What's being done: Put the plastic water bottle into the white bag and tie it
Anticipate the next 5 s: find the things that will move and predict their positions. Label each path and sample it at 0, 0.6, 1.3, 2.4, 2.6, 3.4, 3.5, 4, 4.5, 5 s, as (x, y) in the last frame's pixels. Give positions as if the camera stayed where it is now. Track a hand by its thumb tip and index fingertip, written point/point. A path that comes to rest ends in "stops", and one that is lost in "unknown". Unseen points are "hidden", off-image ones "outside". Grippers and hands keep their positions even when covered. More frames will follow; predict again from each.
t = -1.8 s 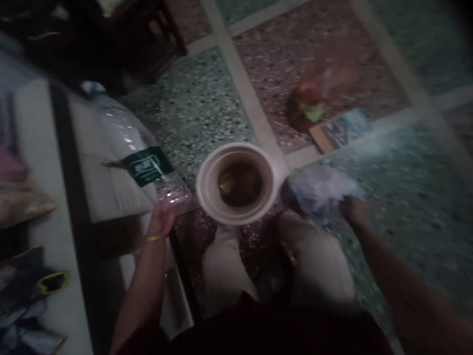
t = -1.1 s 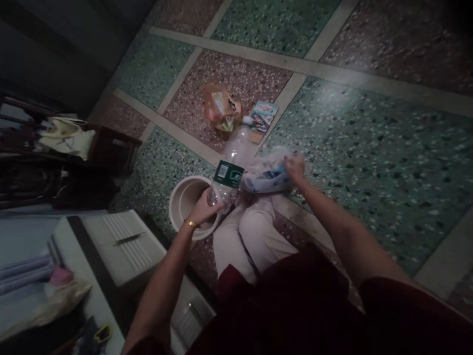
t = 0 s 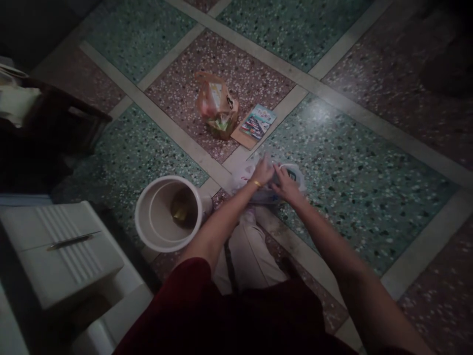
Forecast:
clear plastic water bottle with green label: (281, 177) hidden hidden hidden hidden (247, 188) (244, 190) (248, 180) hidden hidden
white plastic bag: (266, 184) (266, 184) (262, 178) (252, 181) (250, 180) (248, 180) (248, 181) (258, 175) (259, 180) (262, 182)
left hand: (268, 169)/(267, 155) (237, 179)/(237, 172) (253, 181)/(255, 173) (251, 178)/(249, 186) (252, 176)/(251, 184) (243, 207)/(232, 186) (238, 227)/(235, 201) (237, 182)/(242, 180) (254, 182)/(256, 176) (248, 178)/(249, 180)
right hand: (274, 182)/(274, 166) (254, 185)/(254, 168) (250, 182)/(252, 168) (241, 187)/(239, 182) (236, 190)/(234, 180) unknown

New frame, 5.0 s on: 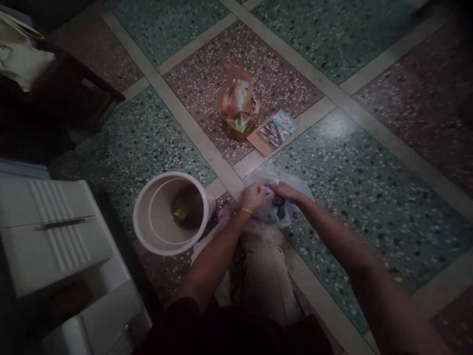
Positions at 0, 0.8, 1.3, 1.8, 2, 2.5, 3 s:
white plastic bag: (279, 196) (276, 201) (274, 191) (277, 193) (276, 187) stops
left hand: (266, 190)/(265, 191) (267, 197)/(269, 199) (262, 187)/(264, 191) (253, 181)/(254, 184) (269, 182)/(270, 185) (278, 183)/(279, 183) (273, 185)/(272, 188)
right hand: (265, 186)/(271, 195) (275, 201)/(269, 196) (276, 195)/(274, 194) (284, 194)/(287, 200) (281, 189)/(280, 193) (280, 187)/(275, 180) (272, 190)/(272, 190)

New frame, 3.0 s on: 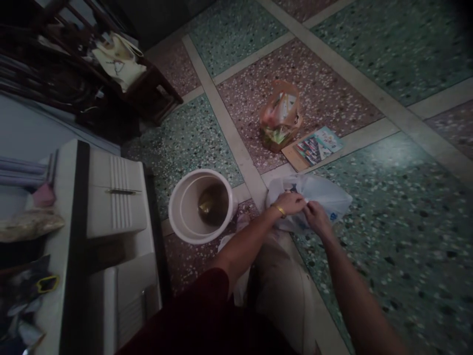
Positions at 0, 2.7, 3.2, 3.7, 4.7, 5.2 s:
left hand: (302, 203)/(301, 205) outside outside outside outside outside

